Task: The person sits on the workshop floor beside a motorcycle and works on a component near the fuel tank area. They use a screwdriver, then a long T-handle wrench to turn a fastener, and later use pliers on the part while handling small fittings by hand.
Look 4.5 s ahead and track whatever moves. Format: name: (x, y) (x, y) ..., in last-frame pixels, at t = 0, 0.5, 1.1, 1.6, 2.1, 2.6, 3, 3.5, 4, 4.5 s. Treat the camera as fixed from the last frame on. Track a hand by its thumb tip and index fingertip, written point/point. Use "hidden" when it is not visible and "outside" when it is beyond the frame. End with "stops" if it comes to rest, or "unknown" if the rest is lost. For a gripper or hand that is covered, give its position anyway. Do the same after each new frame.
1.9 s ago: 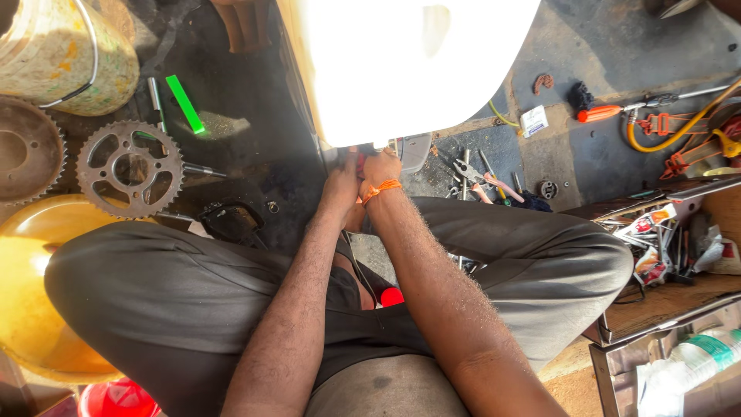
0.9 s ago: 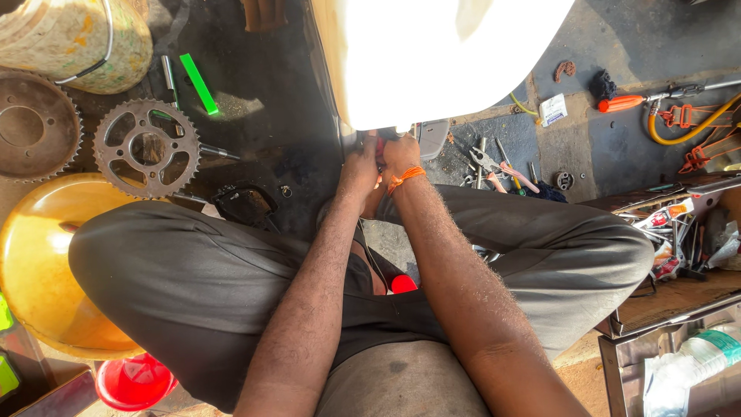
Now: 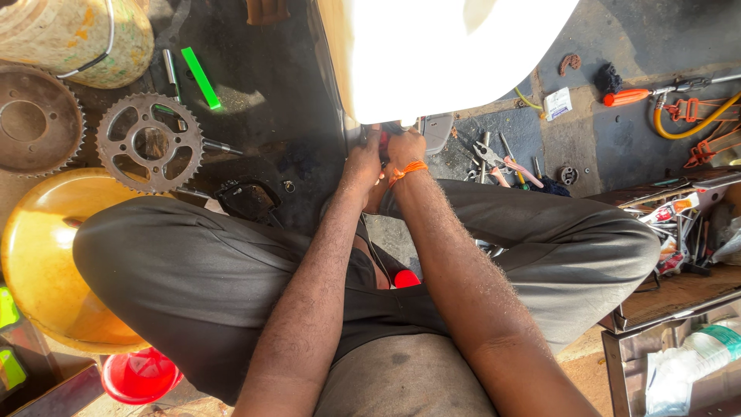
left hand: (374, 126)/(381, 152) (376, 128)/(384, 154) (377, 125)/(383, 155) (378, 122)/(379, 148) (377, 124)/(384, 150) (378, 123)/(384, 149) (378, 123)/(382, 157) (375, 125)/(383, 148) (375, 121)/(385, 161) (353, 138)/(349, 151)
right hand: (380, 137)/(378, 128) (387, 163)/(393, 147) (398, 118)/(394, 111) (394, 126)/(391, 113) (386, 131)/(380, 134) (385, 134)/(381, 135) (398, 122)/(390, 118) (397, 117)/(394, 107) (400, 112)/(390, 111) (400, 121)/(393, 111)

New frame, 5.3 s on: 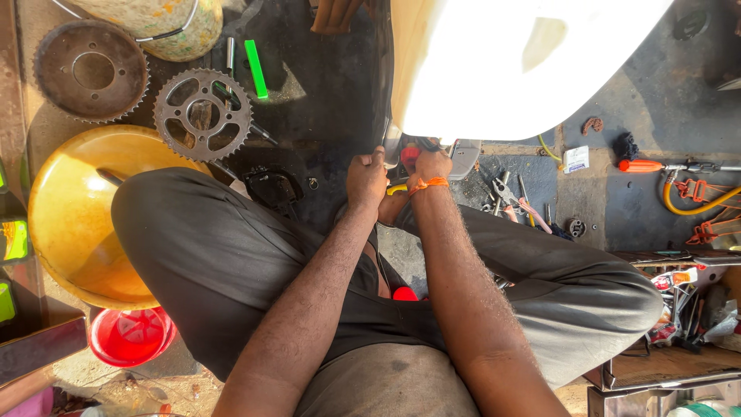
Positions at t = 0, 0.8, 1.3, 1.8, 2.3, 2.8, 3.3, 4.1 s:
left hand: (381, 149)/(381, 161) (406, 155)/(408, 172) (410, 152)/(413, 171) (413, 149)/(416, 171) (413, 147)/(416, 174) (415, 148)/(420, 164) stops

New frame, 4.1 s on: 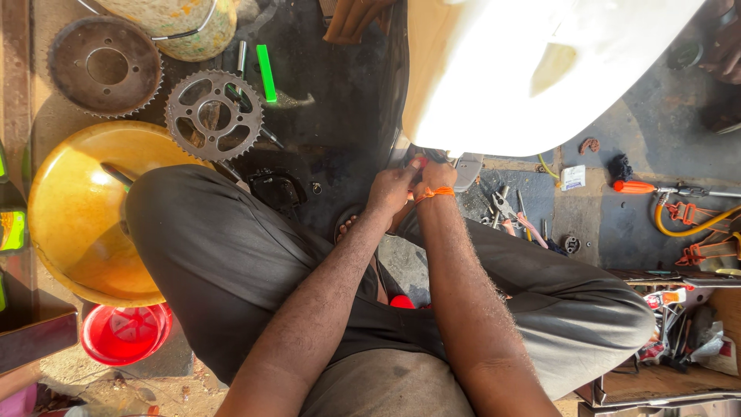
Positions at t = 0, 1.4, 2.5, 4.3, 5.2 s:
left hand: (417, 163)/(419, 182) (412, 165)/(411, 179) (277, 173)/(269, 178) (395, 124)/(399, 128) (324, 118)/(337, 116)
right hand: (434, 155)/(428, 149) (433, 148)/(425, 139) (469, 220)/(478, 211) (594, 170)/(612, 132) (530, 264)/(536, 257)

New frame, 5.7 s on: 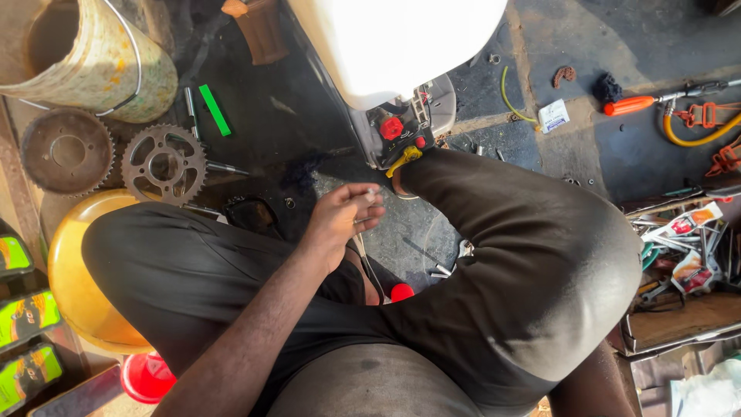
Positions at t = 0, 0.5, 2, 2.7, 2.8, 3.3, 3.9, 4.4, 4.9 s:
screwdriver with green handle and yellow shaft: hidden hidden (403, 193) (409, 191) (411, 192) (413, 178) stops
left hand: (371, 195)/(377, 190) (382, 168)/(388, 168) (386, 148)/(385, 139) (388, 145)/(379, 132) (389, 144)/(377, 129) (398, 138)/(366, 116) (398, 138)/(365, 117) (396, 133)/(364, 112) (398, 137)/(367, 118)
right hand: (554, 251)/(560, 247) (607, 239)/(613, 239) (406, 219)/(417, 203) (404, 202)/(415, 188) (405, 199)/(414, 183) (412, 190)/(411, 168) stops

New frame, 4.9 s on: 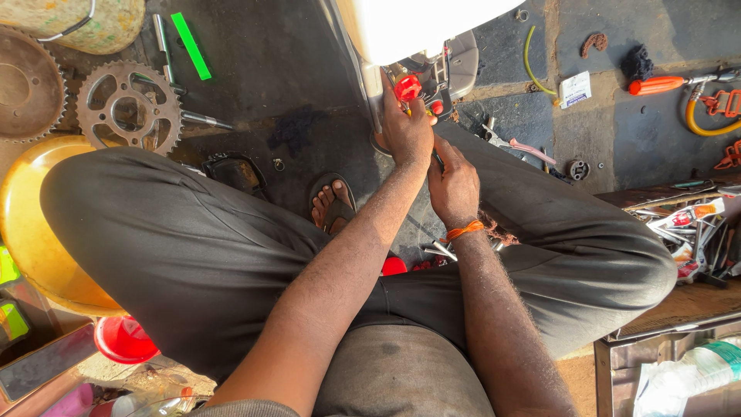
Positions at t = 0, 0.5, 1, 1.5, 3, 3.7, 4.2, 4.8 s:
screwdriver with green handle and yellow shaft: (433, 153) (420, 146) (408, 140) (417, 144) (410, 134) stops
left hand: (414, 101)/(380, 74) (411, 108)/(412, 95) (397, 126)/(415, 130) (414, 115)/(409, 127) (399, 110)/(421, 110) (402, 113)/(412, 117) (408, 110)/(402, 121) (396, 109)/(412, 110)
right hand: (430, 161)/(429, 134) (417, 160)/(419, 131) (409, 145)/(402, 139) (412, 169)/(430, 165) (408, 167)/(424, 155) (413, 160)/(418, 159) (420, 156)/(404, 163) (434, 146)/(408, 159)

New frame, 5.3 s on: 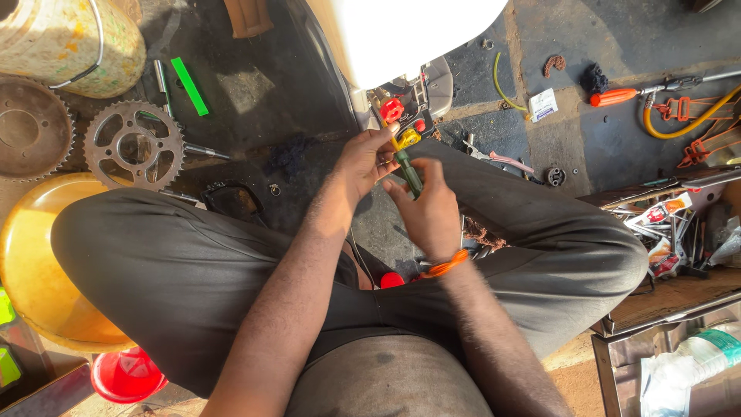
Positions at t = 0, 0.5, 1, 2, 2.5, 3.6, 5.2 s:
screwdriver with green handle and yellow shaft: (399, 152) (396, 152) (394, 149) (389, 151) (381, 151) (378, 144) (405, 172)
left hand: (394, 122)/(390, 135) (402, 128)/(399, 141) (400, 126)/(400, 141) (391, 128)/(390, 141) (365, 111)/(330, 105) (367, 92)/(330, 97) (363, 105)/(340, 119)
right hand: (414, 162)/(408, 168) (393, 179)/(409, 170) (394, 172)/(407, 169) (383, 181)/(403, 167) (385, 153)/(383, 155) (386, 148)/(379, 149) (410, 185)/(416, 182)

